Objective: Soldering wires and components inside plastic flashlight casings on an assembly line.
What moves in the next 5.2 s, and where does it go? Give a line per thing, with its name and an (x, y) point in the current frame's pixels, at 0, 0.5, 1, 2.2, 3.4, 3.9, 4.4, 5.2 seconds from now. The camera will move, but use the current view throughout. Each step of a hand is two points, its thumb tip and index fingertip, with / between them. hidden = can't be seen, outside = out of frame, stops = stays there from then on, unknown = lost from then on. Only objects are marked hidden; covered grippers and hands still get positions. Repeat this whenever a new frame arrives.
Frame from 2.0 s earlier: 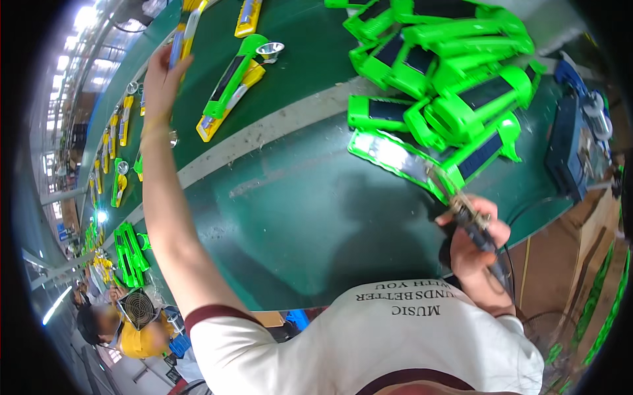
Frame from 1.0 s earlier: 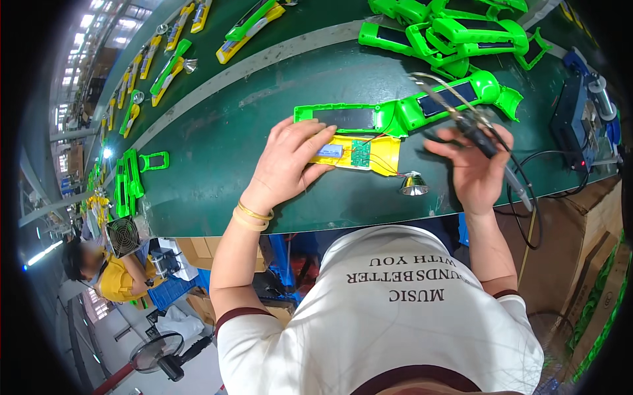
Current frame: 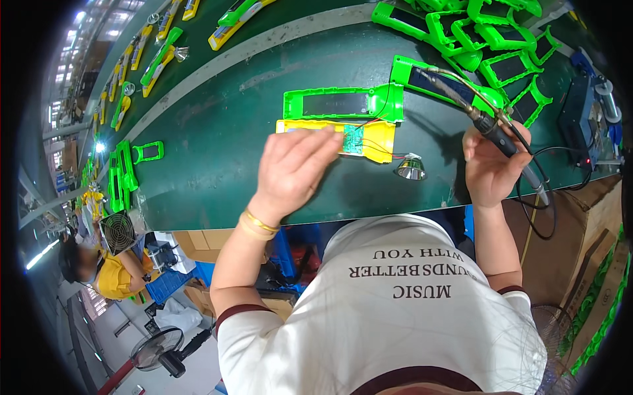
soldering iron with solder feed tube: (497, 136) (449, 159) (450, 156) (459, 157) (493, 140) (509, 142) (493, 134) (454, 109)
yellow flashlight half with circuit board: (338, 140) (343, 138) (346, 138) (342, 137) (356, 132) (346, 140) (356, 151) (356, 151)
left hand: (330, 155)/(339, 139) (340, 148)/(339, 139) (340, 145)/(340, 138) (335, 155)/(346, 146) (365, 120)/(365, 101) (381, 131)/(382, 124) (368, 117)/(368, 109) (354, 116)/(360, 110)
right hand: (530, 161)/(506, 121) (431, 154)/(445, 145) (421, 152)/(436, 143) (448, 157)/(456, 145) (504, 141)/(500, 131) (514, 139)/(512, 128) (501, 131)/(495, 122) (434, 111)/(444, 103)

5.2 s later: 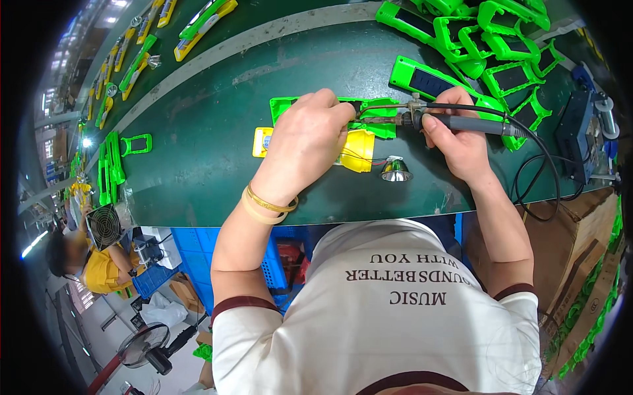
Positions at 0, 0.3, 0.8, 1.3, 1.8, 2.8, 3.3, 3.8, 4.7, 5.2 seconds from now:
soldering iron with solder feed tube: (445, 121) (454, 99) (459, 115) (460, 121) (422, 128) (428, 131) (496, 139) (529, 122) (500, 157) (503, 169)
yellow flashlight half with circuit board: (316, 147) (316, 147) (316, 147) (316, 147) (316, 147) (316, 147) (316, 147) (316, 147) outside outside
green flashlight casing with solar panel: (336, 115) (338, 115) (354, 133) (363, 129) (354, 122) (357, 119) (366, 128) (315, 56) outside outside
left hand: (337, 123)/(344, 118) (337, 125)/(341, 124) (361, 145)/(365, 141) (329, 147)/(337, 128) (307, 126)/(308, 119) (311, 123)/(313, 120) (309, 127)/(311, 124) unknown
right hand: (423, 123)/(435, 113) (463, 97)/(465, 87) (453, 109)/(449, 96) (457, 115)/(454, 101) (399, 127)/(416, 116) (405, 128)/(419, 119) (520, 146)/(513, 132) (548, 142)/(524, 130) (517, 167)/(511, 150) (513, 182)/(511, 166)

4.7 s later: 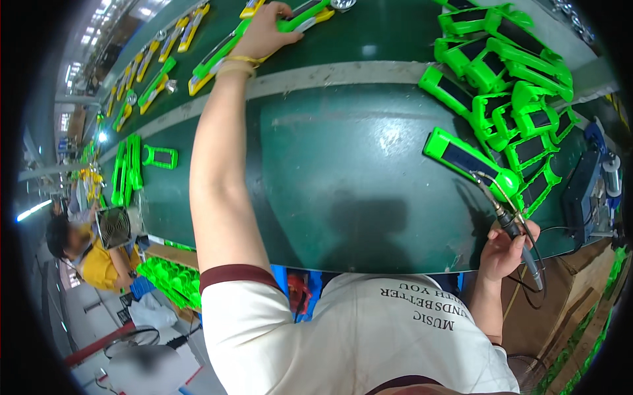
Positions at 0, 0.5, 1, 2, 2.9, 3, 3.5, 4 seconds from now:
soldering iron with solder feed tube: (512, 229) (513, 240) (545, 236) (521, 198) (524, 194) (522, 195) (524, 199) (527, 195)
green flashlight casing with solar panel: (300, 14) (315, 12) (315, 12) hidden hidden hidden hidden hidden
yellow flashlight half with circuit board: hidden outside (449, 187) (431, 225) (416, 219) stops
green flashlight casing with solar panel: (471, 163) (471, 163) (468, 160) (407, 186) stops
left hand: (295, 30)/(286, 15) outside (403, 189)/(426, 150) (405, 251)/(394, 235) (274, 337)/(276, 342) (275, 331)/(276, 336) (276, 333)/(273, 337) (273, 332)/(269, 330)
right hand: (525, 240)/(523, 222) (520, 253)/(520, 236) (548, 262)/(554, 241) (537, 220)/(527, 197) (540, 216)/(529, 194) stops

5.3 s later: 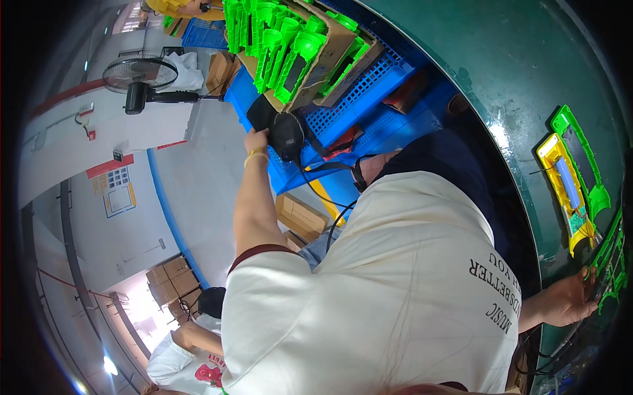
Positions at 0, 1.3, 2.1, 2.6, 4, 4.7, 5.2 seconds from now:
black pouch with strap and cable: (279, 130) (273, 136) (306, 131) (309, 128) (308, 133) (316, 130) (373, 130)
left hand: (265, 131)/(262, 128) (253, 136)/(252, 131) (282, 136)/(284, 139) (299, 153)/(296, 154) (302, 172)/(307, 175) (316, 171)/(320, 177) (352, 157)/(351, 169)

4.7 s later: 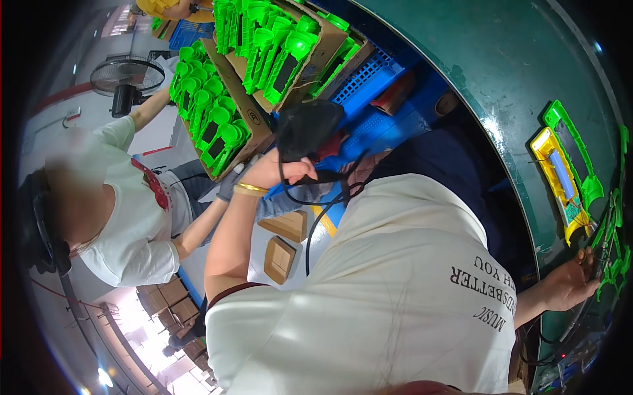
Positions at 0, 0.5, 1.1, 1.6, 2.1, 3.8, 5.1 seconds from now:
soldering iron with solder feed tube: (597, 263) (598, 265) (597, 264) (598, 264) (595, 270) (590, 266) (571, 269)
yellow flashlight half with circuit board: (561, 182) (561, 182) (561, 182) (561, 182) (561, 182) (561, 182) (564, 168)
black pouch with strap and cable: (309, 128) (369, 129) (352, 136) (365, 133) (367, 123) (280, 139) (346, 134)
left hand: (309, 171)/(312, 177) (346, 156)/(344, 168) (332, 139)/(336, 137) (339, 147)/(348, 151) (312, 147)/(314, 140) (250, 171)/(251, 156) (554, 175)/(566, 182)
right hand: (594, 289)/(598, 262) (592, 291)/(598, 268) (594, 287)/(597, 259) (593, 288)/(597, 259) (590, 293)/(595, 267) (586, 293)/(596, 270) (574, 277)/(573, 275)

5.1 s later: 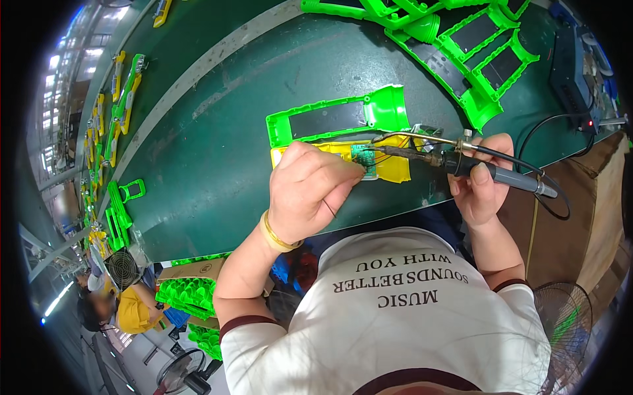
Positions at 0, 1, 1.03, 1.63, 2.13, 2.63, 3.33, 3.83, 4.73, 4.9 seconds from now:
soldering iron with solder feed tube: (470, 167) (473, 175) (472, 174) (484, 185) (474, 182) (469, 185) (499, 177) (513, 153) (474, 148) (469, 148)
yellow flashlight half with circuit board: (344, 162) (351, 158) (351, 158) (347, 162) (350, 163) (350, 157) (349, 160) (327, 169) stops
green flashlight casing with solar panel: (336, 117) (336, 117) (336, 117) (336, 117) (336, 117) (336, 117) (336, 117) (336, 117) (348, 129) (348, 129)
left hand: (351, 176)/(357, 169) (351, 170)/(353, 163) (351, 170)/(353, 163) (320, 185)/(303, 169) (342, 182)/(354, 169) (342, 186)/(358, 174) (347, 188)/(360, 172) (363, 150)/(353, 130) (352, 141)/(356, 135) (352, 140)/(355, 134)
right hand: (479, 172)/(485, 152) (462, 174)/(475, 159) (467, 173)/(477, 158) (487, 194)/(494, 168) (467, 184)/(480, 166) (454, 185)/(471, 170) (512, 176)/(508, 157) (531, 156)/(522, 146) (458, 146)/(473, 135) (451, 147)/(466, 135)

